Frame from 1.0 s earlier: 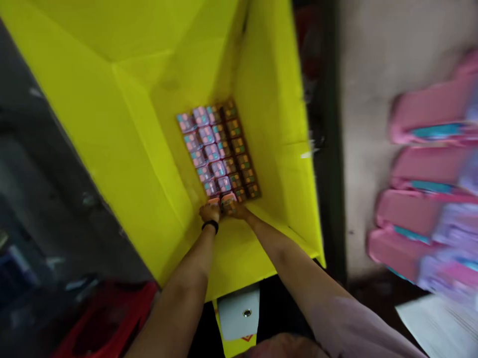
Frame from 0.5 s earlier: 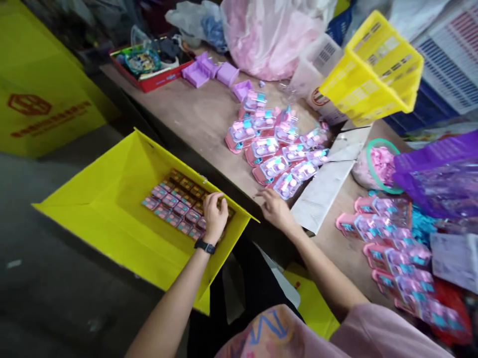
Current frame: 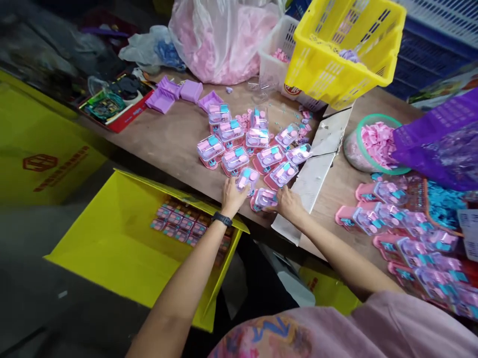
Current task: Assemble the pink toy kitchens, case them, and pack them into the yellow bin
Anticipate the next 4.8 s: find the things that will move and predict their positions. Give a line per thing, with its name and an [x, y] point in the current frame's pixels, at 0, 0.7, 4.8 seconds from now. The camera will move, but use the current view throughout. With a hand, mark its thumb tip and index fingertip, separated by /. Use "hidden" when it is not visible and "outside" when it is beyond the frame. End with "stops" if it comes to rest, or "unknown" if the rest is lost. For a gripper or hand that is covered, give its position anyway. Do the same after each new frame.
cased pink toy kitchen: [246, 180] [246, 186] [160, 206]
left hand: [248, 184]/[241, 180] [253, 188]/[243, 176] [160, 202]/[161, 204]
right hand: [269, 204]/[277, 195] [264, 195]/[278, 193] unknown

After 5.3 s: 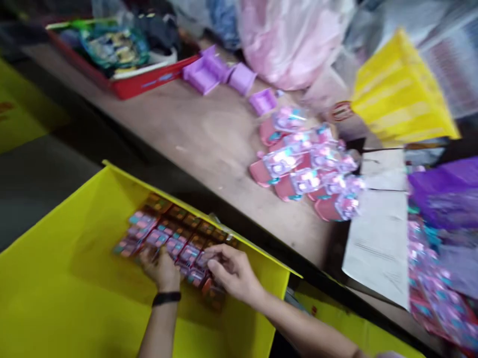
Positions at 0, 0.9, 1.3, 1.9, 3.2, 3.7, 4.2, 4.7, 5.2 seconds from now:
cased pink toy kitchen: [272, 167] [279, 189] [283, 193] [264, 235] [123, 256] [116, 253] stops
cased pink toy kitchen: [298, 184] [315, 201] [311, 203] [310, 236] hidden [130, 235] [134, 233] stops
cased pink toy kitchen: hidden [296, 146] [296, 146] [296, 146] [296, 146] [296, 146] [296, 146] [289, 149] [296, 169]
left hand: [167, 239]/[158, 240] [299, 184]/[283, 175] [306, 185]/[287, 186] [285, 251]/[256, 217] [115, 256]/[121, 253] [116, 256]/[123, 254] [157, 252]/[141, 260] [293, 129]/[297, 100] [298, 146]/[296, 122]
right hand: [212, 256]/[207, 251] [325, 203]/[318, 195] [317, 203]/[308, 195] [303, 259]/[305, 220] unknown

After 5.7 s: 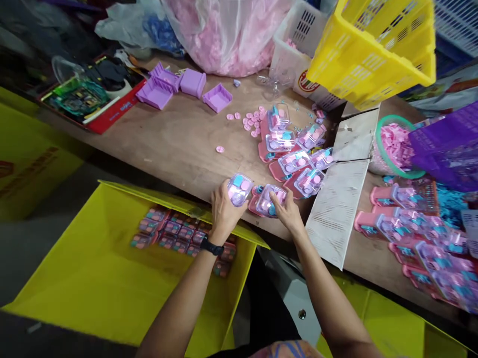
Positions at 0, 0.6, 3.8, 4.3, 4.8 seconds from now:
cased pink toy kitchen: [291, 164] [291, 164] [291, 164] [292, 161] [257, 183]
cased pink toy kitchen: [307, 182] [307, 182] [307, 182] [302, 186] [290, 200]
left hand: [245, 199]/[231, 181] [237, 180]/[234, 186] [169, 233]/[161, 233] [291, 170]/[291, 153] [265, 195]/[259, 177]
right hand: [271, 192]/[280, 188] [262, 195]/[265, 191] [209, 225]/[207, 222] [322, 191]/[309, 174] [291, 202]/[300, 194]

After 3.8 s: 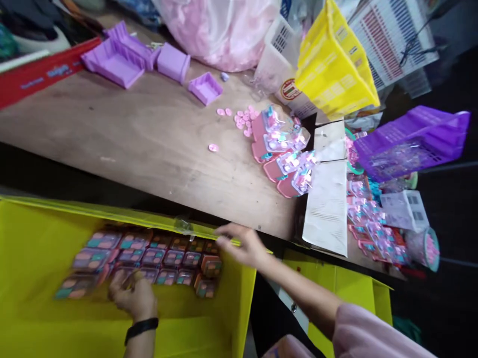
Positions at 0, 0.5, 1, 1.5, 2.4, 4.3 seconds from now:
cased pink toy kitchen: [282, 166] [285, 162] [257, 185] [254, 191] [130, 301] hidden
cased pink toy kitchen: [297, 182] [295, 185] [291, 200] [284, 201] [145, 275] hidden
left hand: [143, 265]/[129, 268] [293, 169]/[292, 153] [272, 196]/[267, 178] [270, 189]/[256, 184] [124, 301]/[121, 303] [267, 157]/[267, 141]
right hand: [218, 241]/[212, 237] [314, 188]/[302, 173] [293, 201]/[296, 193] [283, 201]/[280, 197] [148, 286]/[154, 260] [312, 162]/[307, 151]

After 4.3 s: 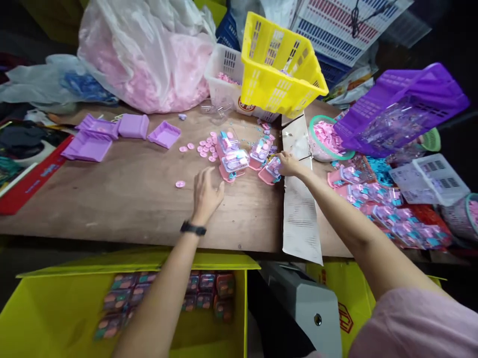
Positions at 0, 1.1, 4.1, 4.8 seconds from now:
cased pink toy kitchen: [234, 164] [213, 203] [176, 272] hidden
left hand: [220, 183]/[215, 170] [220, 201]/[207, 195] [171, 273]/[174, 272] unknown

